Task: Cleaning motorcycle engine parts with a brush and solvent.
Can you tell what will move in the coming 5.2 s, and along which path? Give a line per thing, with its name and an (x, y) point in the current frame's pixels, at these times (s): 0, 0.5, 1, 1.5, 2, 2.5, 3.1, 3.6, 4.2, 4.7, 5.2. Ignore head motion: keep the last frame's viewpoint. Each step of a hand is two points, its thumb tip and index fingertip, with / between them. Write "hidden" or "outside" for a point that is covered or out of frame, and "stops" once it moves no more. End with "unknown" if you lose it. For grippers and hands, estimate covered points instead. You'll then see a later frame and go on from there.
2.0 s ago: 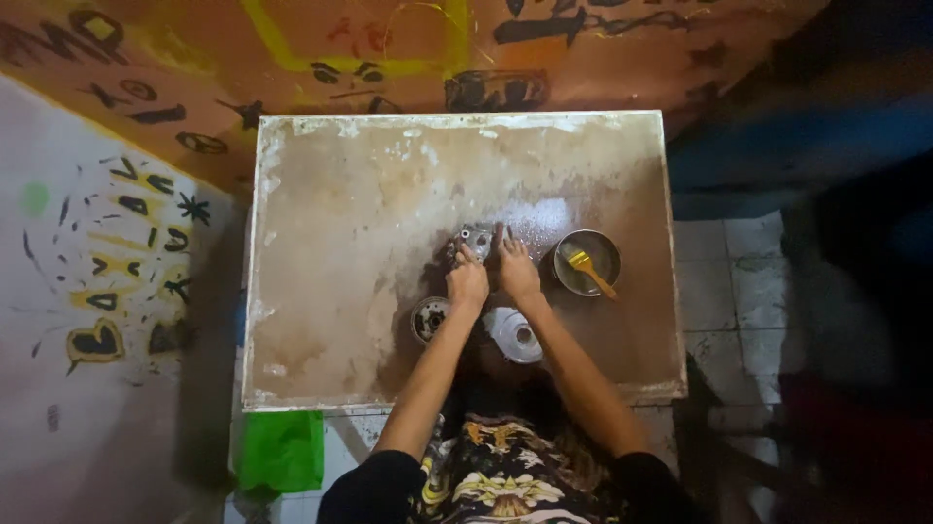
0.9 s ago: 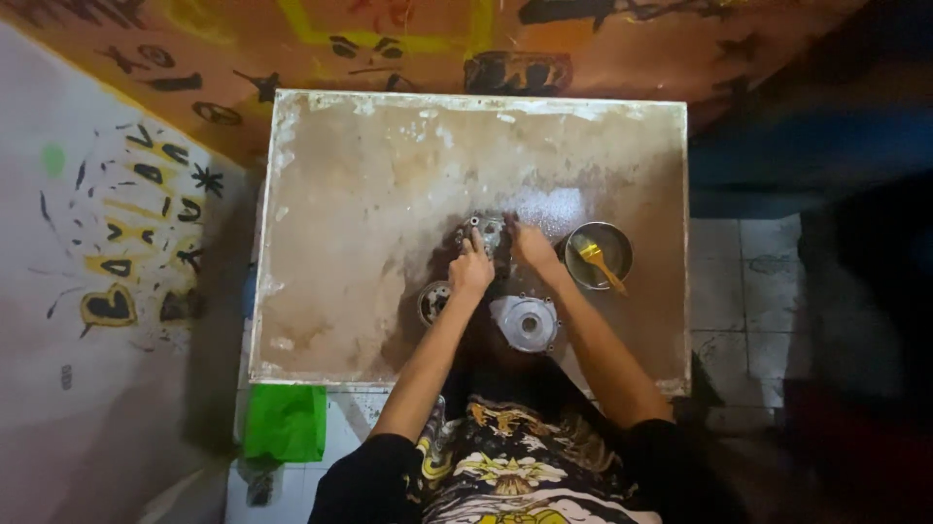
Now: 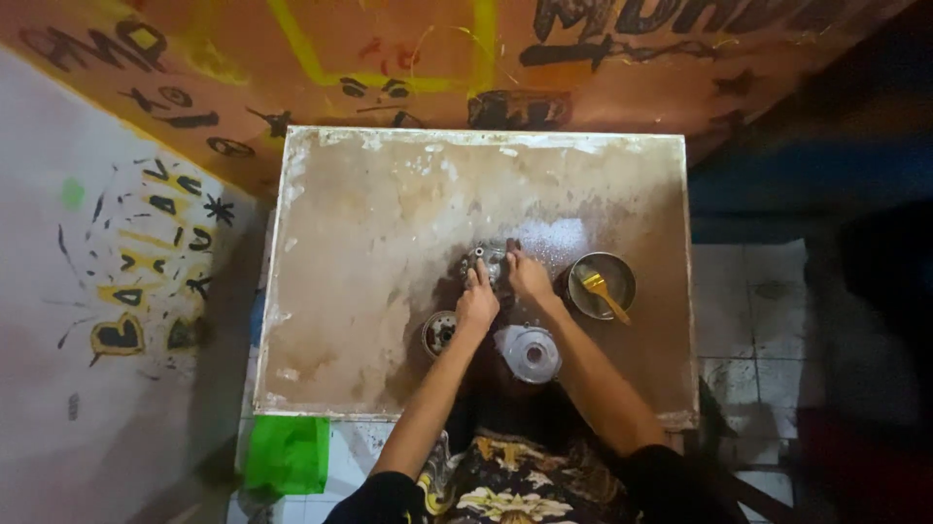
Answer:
folded piece of sandpaper: (513, 247) (514, 248) (514, 246) (513, 251) (513, 246) (499, 268) (509, 254) (518, 253) (507, 266) (499, 246) (498, 257)
right hand: (510, 254)/(513, 256) (508, 250)/(512, 253) (506, 249)/(510, 244) (506, 254)/(510, 250) (511, 255)/(511, 249) (497, 291)/(498, 275) (504, 264)/(506, 257) (509, 255)/(511, 259) (502, 282)/(502, 267) (496, 251)/(495, 245) (498, 272)/(494, 259)

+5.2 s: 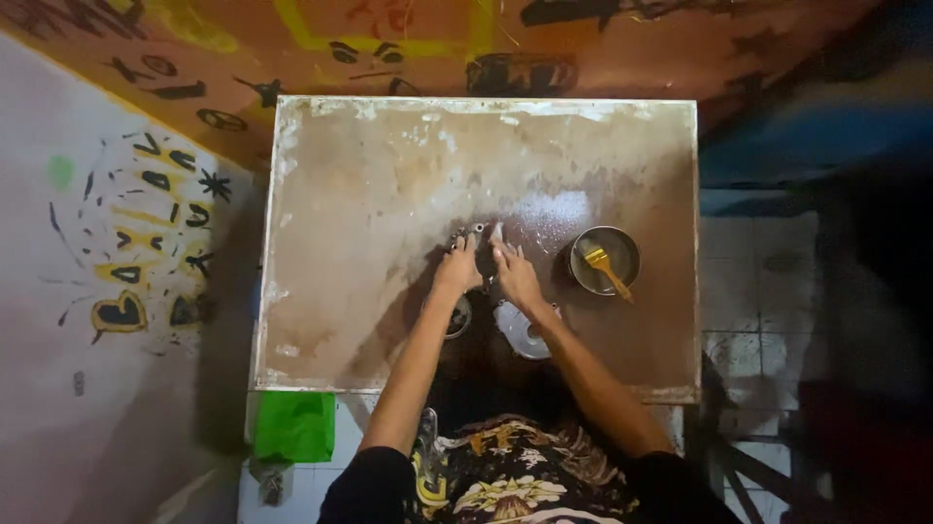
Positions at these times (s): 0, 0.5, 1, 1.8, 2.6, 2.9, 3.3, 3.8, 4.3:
grey metal cylinder head: (477, 246) (485, 250) (475, 246) (490, 246) stops
folded piece of sandpaper: (497, 234) (517, 253) (507, 261) (519, 236) (529, 245) (527, 254) (519, 230) (501, 226) (525, 239)
left hand: (484, 276)/(469, 231) (490, 284)/(470, 231) (495, 266)/(462, 226) (477, 236)/(467, 222) (490, 257)/(471, 230) stops
right hand: (497, 250)/(493, 236) (514, 257)/(515, 251) (505, 267)/(508, 258) (506, 250)/(509, 239) (525, 246)/(526, 239) (526, 255)/(523, 259) (512, 237)/(513, 231) (499, 242)/(496, 232) (519, 244)/(520, 246)

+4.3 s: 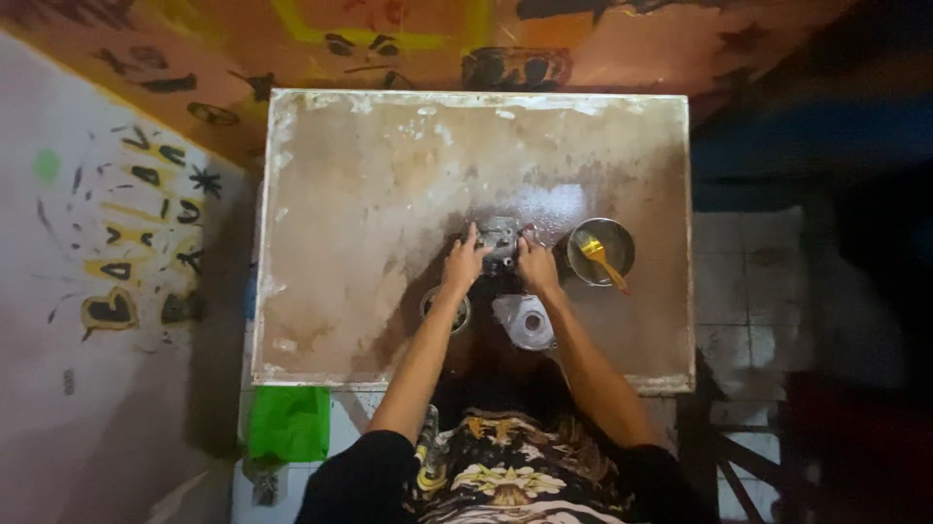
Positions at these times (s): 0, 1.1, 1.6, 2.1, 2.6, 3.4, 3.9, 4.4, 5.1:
folded piece of sandpaper: (526, 233) (516, 226) (510, 228) (508, 226) (500, 220) (547, 275) (571, 282) (514, 249) (507, 234)
left hand: (491, 248)/(472, 221) (488, 246)/(472, 219) (488, 247)/(467, 220) (487, 244)/(467, 219) (485, 246)/(466, 221) (486, 245)/(473, 214) (499, 269)/(491, 214) (500, 241)/(467, 230) (484, 252)/(456, 245)
right hand: (521, 237)/(522, 240) (513, 244)/(514, 231) (511, 244)/(508, 230) (509, 242)/(507, 231) (501, 233)/(499, 223) (546, 273)/(547, 277) (567, 276)/(577, 276) (509, 266)/(505, 251) (503, 254)/(500, 232)

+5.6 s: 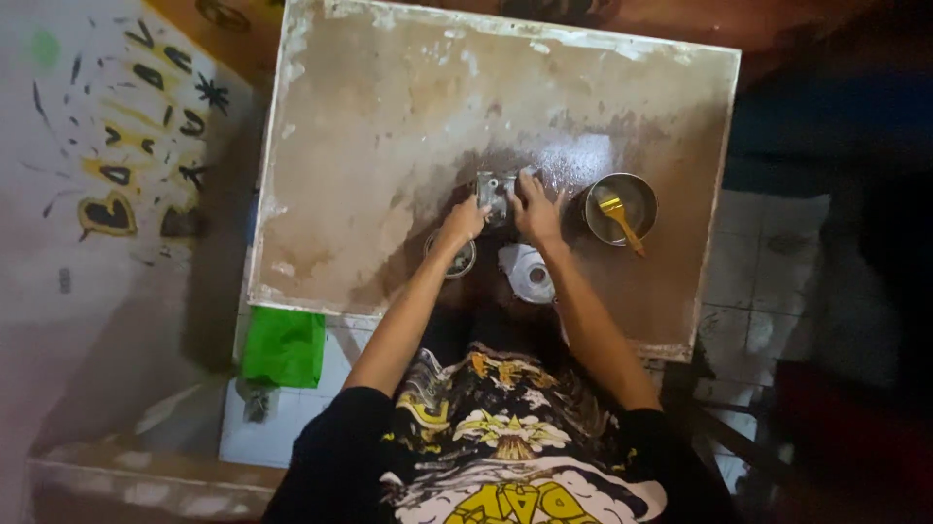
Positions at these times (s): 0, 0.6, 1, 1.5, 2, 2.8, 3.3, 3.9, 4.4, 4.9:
folded piece of sandpaper: (525, 178) (516, 183) (515, 197) (516, 196) (513, 194) (514, 181) (514, 172) (520, 171) (491, 162) (510, 157)
right hand: (513, 192)/(525, 167) (516, 207)/(510, 182) (504, 217)/(502, 200) (504, 210)/(499, 196) (507, 217)/(508, 191) (510, 213)/(510, 175) (512, 199)/(510, 170) (512, 195)/(514, 168) (491, 174)/(491, 172) (497, 174)/(498, 160)

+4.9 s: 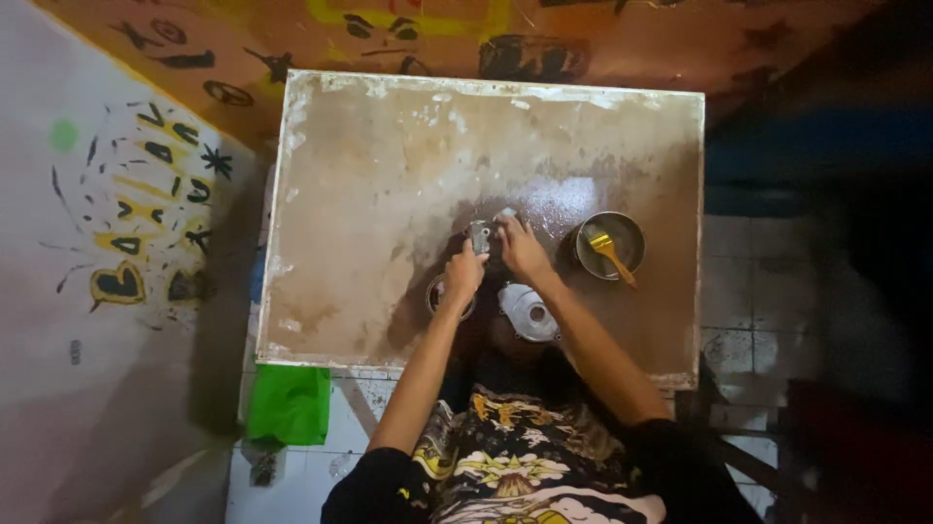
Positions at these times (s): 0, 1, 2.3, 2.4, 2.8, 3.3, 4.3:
right hand: (495, 234)/(494, 220) (496, 228)/(495, 215) (488, 226)/(490, 221) (488, 222)/(498, 227) (490, 222)/(499, 226) (493, 230)/(493, 209) (508, 226)/(515, 237)

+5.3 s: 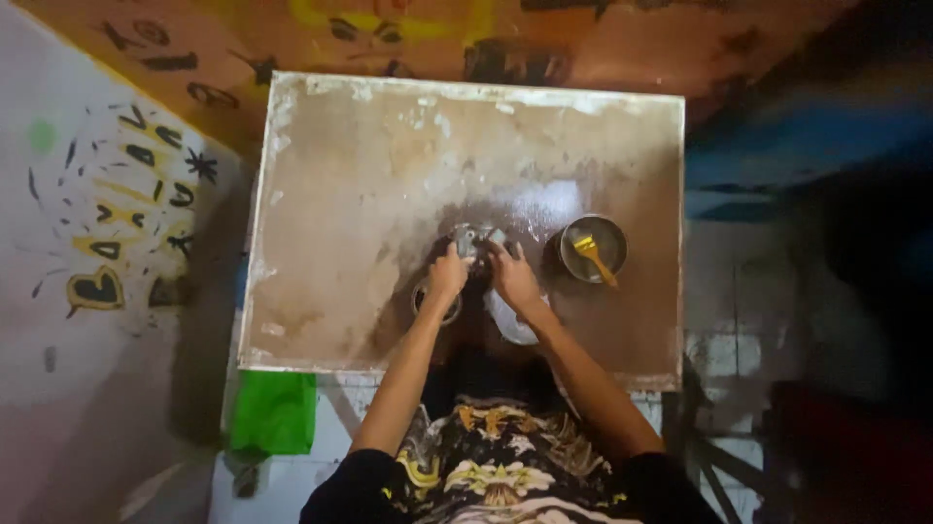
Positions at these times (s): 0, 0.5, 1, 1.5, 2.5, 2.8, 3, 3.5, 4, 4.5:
grey metal cylinder head: (475, 245) (480, 240) (484, 249) (483, 251) (489, 267) (486, 268) (488, 262) (496, 249) stops
folded piece of sandpaper: (496, 237) (497, 254) (507, 292) (521, 251) (526, 251) (524, 259) (521, 259) (545, 249) (529, 230) (524, 218)
left hand: (472, 258)/(453, 245) (471, 250)/(456, 245) (468, 260)/(475, 223) (491, 285)/(459, 250) (500, 241)/(473, 252) (494, 235)/(465, 248) (475, 227)/(465, 239) (492, 257)/(488, 235) (490, 238)/(477, 239) (476, 237)/(472, 252)
right hand: (490, 251)/(493, 239) (495, 267)/(496, 246) (511, 291)/(515, 288) (525, 249)/(532, 246) (519, 243)/(515, 247) (517, 239)/(517, 253) (519, 250)/(511, 261) (544, 240)/(553, 244) (539, 238)/(535, 237) (528, 221)/(528, 222)

